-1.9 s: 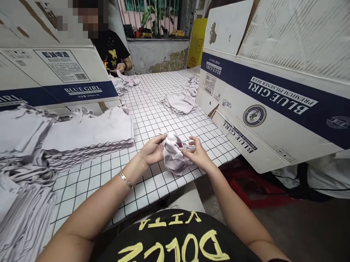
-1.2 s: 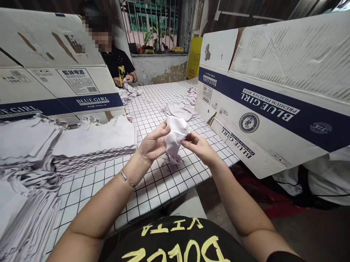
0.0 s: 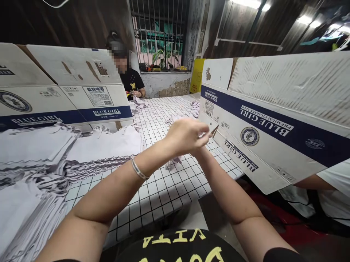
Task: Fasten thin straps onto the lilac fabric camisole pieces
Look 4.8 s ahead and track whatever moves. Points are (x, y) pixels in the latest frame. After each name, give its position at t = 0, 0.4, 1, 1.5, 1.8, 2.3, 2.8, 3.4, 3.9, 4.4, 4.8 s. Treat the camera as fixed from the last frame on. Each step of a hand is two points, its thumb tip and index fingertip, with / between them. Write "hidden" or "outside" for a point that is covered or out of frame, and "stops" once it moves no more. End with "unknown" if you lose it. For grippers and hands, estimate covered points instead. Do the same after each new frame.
lilac camisole with thin straps: (175, 157) (189, 142) (190, 150) (184, 179) (182, 180) (185, 181) (182, 179) (182, 160) (182, 113) (181, 172) (184, 172)
left hand: (208, 133)/(205, 136) (176, 118)/(180, 125) (183, 138)/(184, 141) (169, 182)/(162, 180) (161, 193)/(160, 195) (159, 190)/(161, 192) (157, 179)/(159, 179) (151, 146)/(151, 147) (145, 108)/(147, 116) (153, 191)/(151, 197) (159, 192)/(161, 191)

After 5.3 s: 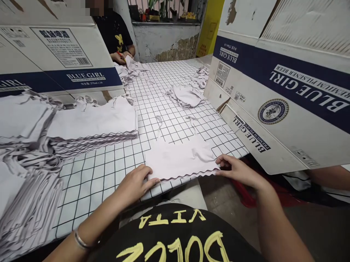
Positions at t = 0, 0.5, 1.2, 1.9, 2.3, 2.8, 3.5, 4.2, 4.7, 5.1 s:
lilac camisole with thin straps: (180, 159) (183, 159) (176, 163) (175, 161) (175, 161) (176, 159) (171, 161) (170, 164) stops
left hand: (153, 177)/(152, 176) (168, 174)/(169, 158) (164, 117)/(162, 119) (158, 131)/(158, 131) (151, 125)/(150, 126) (163, 139)/(158, 143) (148, 156)/(147, 151) (158, 133)/(162, 136) (163, 138)/(160, 146) (161, 154)/(160, 153)
right hand: (219, 170)/(218, 166) (198, 143)/(198, 138) (159, 130)/(161, 129) (158, 133)/(163, 133) (158, 133)/(165, 133) (161, 114)/(163, 115) (184, 108)/(178, 117) (169, 160)/(172, 154) (173, 151)/(172, 151) (167, 140)/(170, 137)

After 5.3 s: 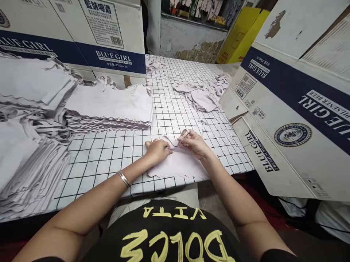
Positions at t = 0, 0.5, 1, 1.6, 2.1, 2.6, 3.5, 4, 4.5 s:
lilac camisole with thin straps: (178, 162) (179, 162) (179, 162) (178, 162) (178, 161) (174, 160) (181, 155) (188, 166) (187, 164)
left hand: (172, 151)/(170, 151) (173, 148)/(170, 152) (174, 149)/(167, 154) (172, 149)/(168, 153) (159, 195)/(166, 173) (151, 178)/(153, 159) (212, 192)/(217, 174) (218, 146)/(220, 147) (217, 142)/(216, 143)
right hand: (180, 139)/(185, 135) (170, 145)/(177, 140) (169, 146)/(177, 142) (173, 147)/(176, 143) (165, 120)/(163, 119) (179, 146)/(178, 142) (212, 100)/(214, 100) (234, 171)/(226, 163) (218, 182)/(211, 185)

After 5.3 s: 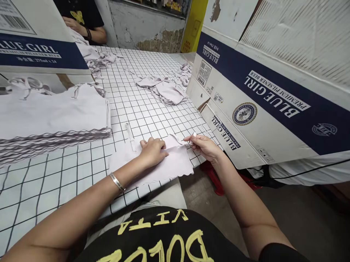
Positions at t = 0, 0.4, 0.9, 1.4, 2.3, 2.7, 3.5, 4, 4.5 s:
lilac camisole with thin straps: (155, 166) (152, 167) (152, 167) (148, 161) (163, 165) (70, 44) (59, 111) (34, 113) (34, 113)
lilac camisole with thin straps: (170, 92) (170, 92) (170, 92) (170, 92) (170, 92) (170, 92) (170, 92) (171, 92) (174, 121)
left hand: (168, 153)/(164, 152) (168, 151)/(164, 153) (167, 151)/(162, 154) (170, 172)/(170, 166) (124, 167)/(111, 169) outside (46, 111)/(18, 95) (126, 108)/(125, 90) (182, 104)/(192, 101)
right hand: (190, 136)/(185, 139) (168, 143)/(170, 144) (165, 148)/(167, 149) (167, 132)/(168, 130) (191, 147)/(196, 146) (143, 50)/(146, 43) (91, 112)/(89, 97) (184, 86)/(183, 87) (197, 79)/(203, 80)

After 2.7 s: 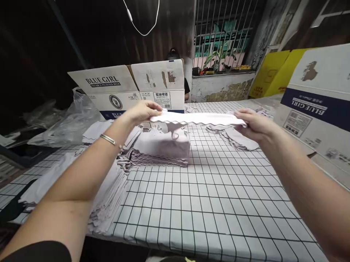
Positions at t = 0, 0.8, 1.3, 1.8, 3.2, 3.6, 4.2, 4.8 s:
lilac camisole with thin straps: (198, 119) (165, 143) (158, 143) stops
lilac camisole with thin straps: (240, 138) (240, 138) (244, 138) (260, 174) (264, 170) (246, 164) (230, 196) (243, 171)
left hand: (163, 116)/(161, 112) (159, 142)/(152, 133) (208, 150)/(209, 137) (281, 162)/(294, 161) (224, 168)/(220, 161) (208, 156)/(207, 151) (191, 185)/(194, 179) (305, 159)/(313, 159)
right hand: (234, 115)/(238, 112) (181, 147)/(182, 137) (265, 135)/(263, 136) (303, 143)/(313, 145) outside (320, 185)/(316, 182) (306, 237)/(306, 237) (208, 185)/(206, 186)

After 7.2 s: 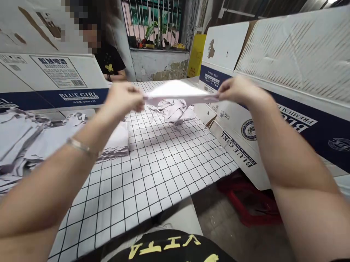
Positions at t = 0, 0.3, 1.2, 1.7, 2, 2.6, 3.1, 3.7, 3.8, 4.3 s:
lilac camisole with thin straps: (178, 92) (175, 162) (173, 174) (167, 174) (166, 173) (171, 180) (171, 173) (174, 176) stops
left hand: (144, 100)/(145, 99) (147, 182)/(149, 182) (170, 206)/(172, 182) (170, 206)/(172, 181) (171, 204)/(172, 180) (156, 162)/(160, 161) (158, 145)/(159, 143) (165, 167)/(163, 167) (165, 167)/(163, 168) (167, 166)/(165, 168)
right hand: (219, 94)/(224, 101) (210, 167)/(207, 164) (167, 150)/(170, 151) (143, 127)/(145, 127) (137, 113)/(140, 112) (168, 159)/(171, 162) (164, 188)/(162, 195) (174, 142)/(171, 149) (173, 146)/(171, 149) (170, 157)/(171, 156)

